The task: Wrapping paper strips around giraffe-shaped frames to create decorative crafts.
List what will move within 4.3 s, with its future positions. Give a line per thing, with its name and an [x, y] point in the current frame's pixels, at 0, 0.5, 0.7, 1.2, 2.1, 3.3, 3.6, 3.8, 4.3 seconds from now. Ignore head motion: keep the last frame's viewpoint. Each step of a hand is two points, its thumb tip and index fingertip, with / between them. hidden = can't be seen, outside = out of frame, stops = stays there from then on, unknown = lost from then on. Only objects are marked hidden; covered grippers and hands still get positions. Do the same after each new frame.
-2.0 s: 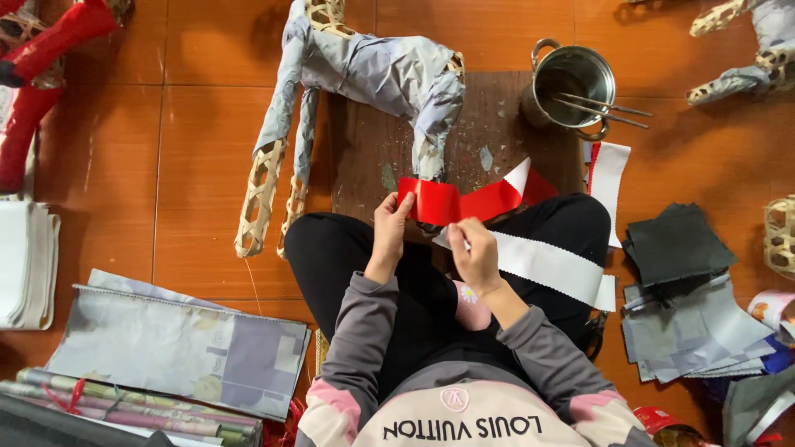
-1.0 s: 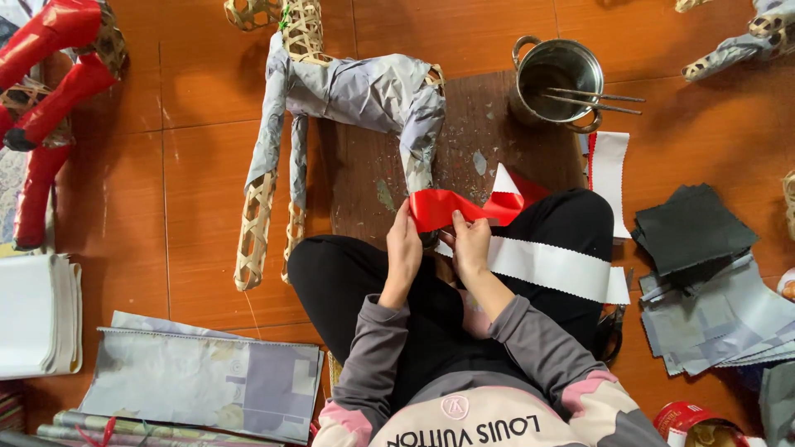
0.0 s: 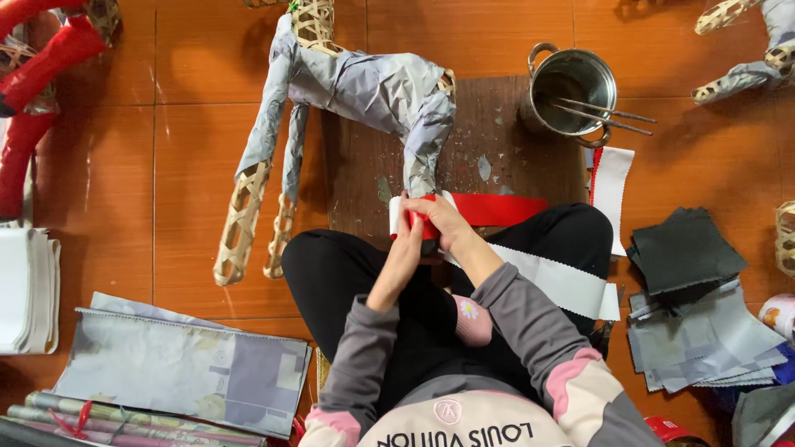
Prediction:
woven bamboo animal frame covered in grey paper: [366, 89] [346, 95] [363, 99] [351, 104] [357, 96] [354, 92] [351, 89] [353, 91] [359, 86]
red paper strip with white backing: [472, 209] [387, 104] [503, 180] [440, 194] [408, 148] [412, 193] [429, 138] [454, 155] [429, 172]
left hand: [424, 211]/[403, 193] [435, 158]/[435, 137] [460, 211]/[442, 172] [427, 222]/[408, 207] [447, 180]/[468, 131] [414, 173]/[368, 143] [454, 142]/[447, 102] [449, 155]/[418, 123] [442, 164]/[432, 169]
right hand: [403, 201]/[409, 202] [410, 236]/[422, 204] [452, 204]/[457, 203] [438, 194]/[439, 192] [428, 200]/[436, 203] [401, 172]/[404, 174] [419, 178]/[434, 153] [445, 154]/[440, 165] [415, 209]/[444, 194]

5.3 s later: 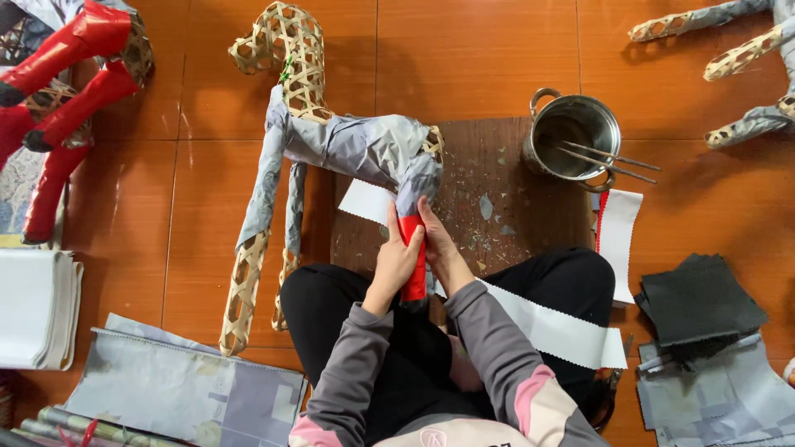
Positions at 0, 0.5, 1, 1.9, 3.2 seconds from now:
red paper strip with white backing: [412, 246] [421, 249] [425, 231] [412, 245] [408, 245]
thin glue stick: [606, 165] [606, 165] [548, 172] [405, 215] [613, 171]
left hand: [421, 226]/[391, 202] [406, 205]/[395, 174] [432, 201]/[416, 173] [401, 213]/[389, 174] [370, 183]/[386, 160]
right hand: [419, 190]/[398, 198] [510, 180]/[511, 171] [558, 211]/[559, 193] [450, 243]/[433, 230] [412, 194]/[428, 195]

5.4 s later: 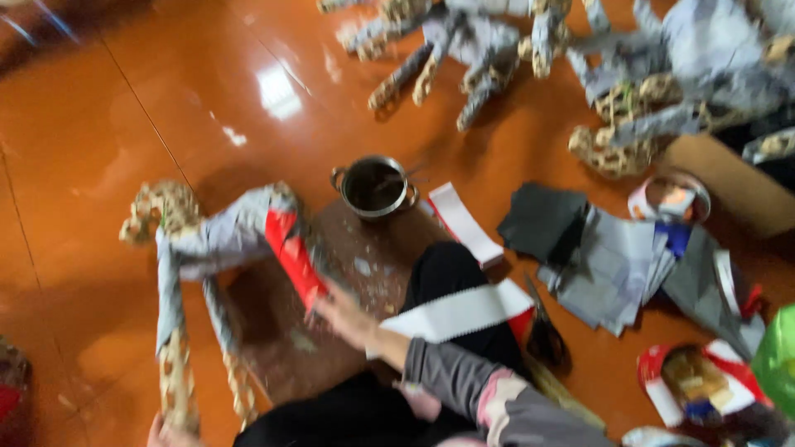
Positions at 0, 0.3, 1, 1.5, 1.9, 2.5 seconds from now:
woven bamboo animal frame covered in grey paper: [221, 238] [257, 217] [265, 225] stops
red paper strip with white backing: [292, 256] [338, 216] stops
dark grey square paper sheet: [544, 221] [544, 221] [544, 221] [561, 225] [564, 228] [562, 220]
right hand: [312, 296]/[307, 281] [411, 258]/[410, 243] [570, 260]/[576, 264] [586, 249]/[586, 255] [602, 240]/[601, 207] [592, 211]/[611, 201]

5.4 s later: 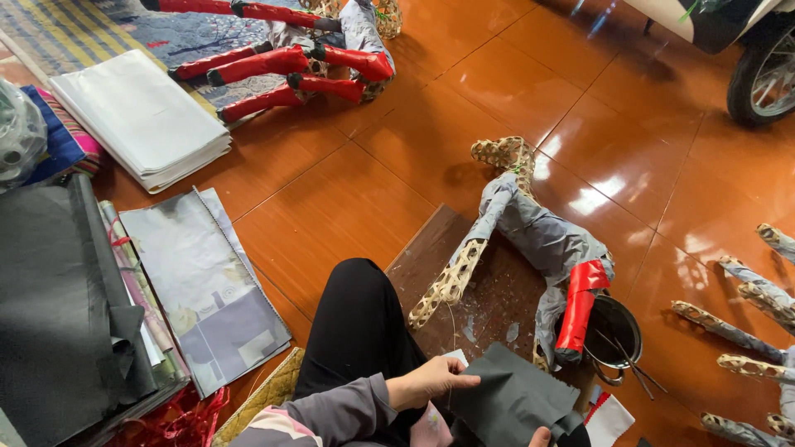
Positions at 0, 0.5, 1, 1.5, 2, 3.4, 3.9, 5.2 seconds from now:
dark grey square paper sheet: [515, 397] [464, 391] [451, 367] [442, 337] [437, 308] [456, 317] [469, 327] hidden
left hand: [479, 382]/[462, 379] [436, 371]/[434, 361] [431, 362]/[432, 350] [432, 302]/[418, 321] [425, 300]/[442, 315] [472, 281]/[459, 274] [477, 297]/[457, 277] [470, 303]/[465, 288]

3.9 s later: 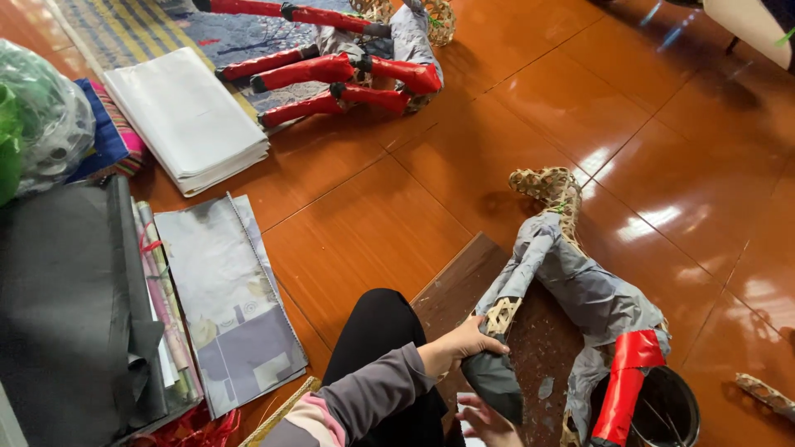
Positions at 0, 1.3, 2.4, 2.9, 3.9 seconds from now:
red paper strip with white backing: [625, 385] [640, 376] [635, 382] [633, 380] [646, 376]
red paper strip with white backing: outside outside [714, 412] [673, 418] [582, 431]
dark grey square paper sheet: [494, 379] hidden [461, 352] [462, 354] [473, 363]
left hand: [508, 348]/[487, 317] [499, 351]/[495, 330] [488, 336]/[481, 344] [488, 336]/[482, 336] [452, 304]/[458, 313]
right hand: [487, 389]/[469, 394] [486, 323]/[505, 301] [708, 422]/[713, 432] [642, 385]/[633, 373] [488, 359]/[487, 335]

